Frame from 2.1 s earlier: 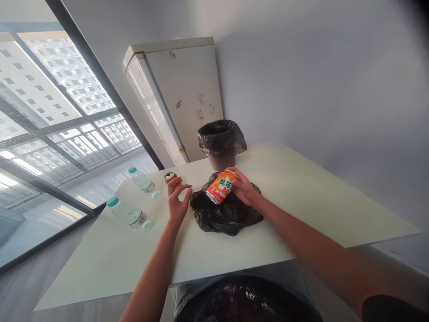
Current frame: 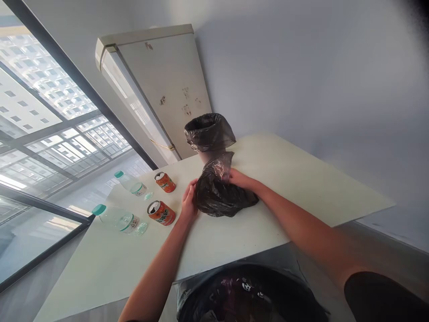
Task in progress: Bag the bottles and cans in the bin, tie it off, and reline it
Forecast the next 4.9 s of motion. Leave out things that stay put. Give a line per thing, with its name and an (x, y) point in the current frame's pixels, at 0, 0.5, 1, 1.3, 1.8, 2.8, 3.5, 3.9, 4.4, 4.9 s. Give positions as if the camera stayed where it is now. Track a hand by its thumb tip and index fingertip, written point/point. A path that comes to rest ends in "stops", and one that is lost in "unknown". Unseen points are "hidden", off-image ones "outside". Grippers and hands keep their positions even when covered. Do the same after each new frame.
loose black plastic bag: (221, 191) (220, 199) (224, 193) (224, 188) (216, 192) (203, 205) (199, 210) (182, 214) (165, 231) (204, 217)
left hand: (195, 186)/(199, 181) (202, 189)/(196, 181) (206, 189)/(204, 194) (208, 194)/(207, 192) (199, 187)/(196, 186) (214, 203)/(214, 195) (230, 208)/(212, 180) (225, 203)/(223, 199) (210, 192)/(214, 197) (210, 190)/(213, 194)
right hand: (219, 179)/(216, 174) (222, 181)/(216, 178) (228, 163)/(229, 164) (235, 158)/(237, 162) (228, 170)/(227, 166) (219, 173)/(219, 167) (212, 187)/(215, 187) (206, 208)/(207, 212) (201, 229)/(201, 212) (205, 202)/(211, 215)

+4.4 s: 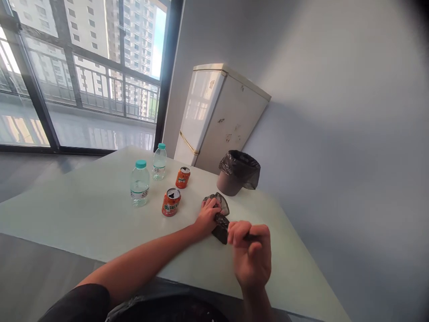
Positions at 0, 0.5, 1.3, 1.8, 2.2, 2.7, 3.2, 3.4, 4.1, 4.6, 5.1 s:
loose black plastic bag: (222, 224) (263, 235) (224, 230) (237, 218) (218, 231) (225, 220) (225, 216) (226, 222) (221, 217) (224, 210) (228, 215)
left hand: (222, 213)/(222, 219) (222, 211)/(221, 216) (229, 217)/(233, 216) (232, 220)/(229, 230) (231, 228)/(232, 232) (219, 237)/(226, 230) (221, 232)/(225, 226) (221, 237)/(226, 231) (224, 206)/(221, 221) (228, 215)/(227, 216) (229, 224)/(228, 227)
right hand: (254, 242)/(249, 228) (251, 223)/(242, 235) (237, 195)/(240, 204) unknown

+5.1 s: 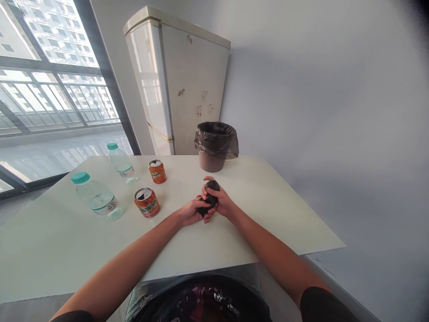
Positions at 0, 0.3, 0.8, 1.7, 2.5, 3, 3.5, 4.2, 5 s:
loose black plastic bag: (209, 197) (209, 198) (213, 195) (215, 202) (208, 196) (208, 189) (207, 188) (209, 184) (215, 181)
left hand: (212, 205)/(213, 207) (212, 204)/(209, 203) (215, 199)/(209, 206) (211, 195)/(209, 197) (212, 201)/(210, 199) (208, 194)/(205, 201) (206, 192)/(204, 201) (204, 191)/(202, 199) (207, 192)/(206, 199)
right hand: (206, 189)/(204, 182) (207, 183)/(209, 191) (217, 176)/(215, 186) (223, 171)/(221, 185) (207, 183)/(209, 194) (214, 176)/(211, 183) (203, 187)/(209, 191) (204, 188)/(202, 187) (214, 178)/(218, 183)

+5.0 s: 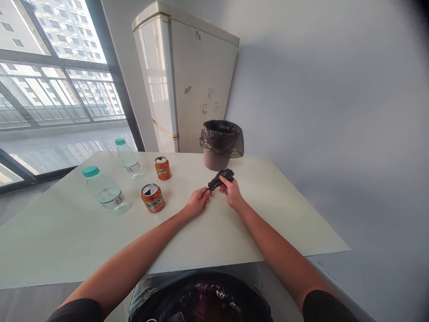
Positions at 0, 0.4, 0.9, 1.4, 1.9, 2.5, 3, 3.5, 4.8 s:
loose black plastic bag: (221, 179) (221, 178) (253, 171) (266, 179) (264, 182) (246, 182) stops
small bin with black liner: (221, 144) (221, 144) (221, 144) (221, 144) (221, 144) (221, 144) (219, 147) (205, 171) (199, 174)
left hand: (212, 190)/(211, 197) (211, 190)/(210, 196) (211, 190)/(209, 194) (211, 193)/(211, 197) (214, 195)/(213, 202) (216, 196)/(212, 206) (218, 200)/(209, 208) (219, 231)/(202, 225) unknown
right hand: (219, 176)/(223, 181) (220, 177)/(220, 177) (253, 175)/(250, 170) (260, 183)/(257, 181) (254, 176)/(259, 174) (240, 162)/(241, 156) (218, 137)/(218, 138) (206, 172)/(209, 172) (188, 218)/(181, 204)

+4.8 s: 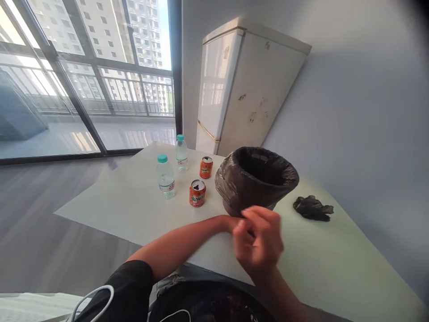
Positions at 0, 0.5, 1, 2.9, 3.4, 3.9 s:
clear plastic bottle with teal cap: (166, 177) (165, 181) (337, 119) (248, 173) stops
clear plastic bottle with teal cap: (182, 153) (182, 153) (182, 153) (182, 153) (218, 143) (305, 118)
right hand: (241, 223)/(245, 207) (154, 171)/(150, 161) outside (175, 164)/(171, 163) unknown

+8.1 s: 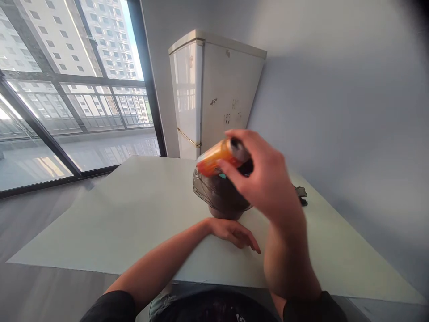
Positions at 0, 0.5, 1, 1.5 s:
orange soda can: (220, 157) (240, 169) (231, 171) (231, 171)
right hand: (222, 163)/(218, 138) (241, 168)/(237, 156) (271, 171)/(263, 161) (265, 178)/(261, 178)

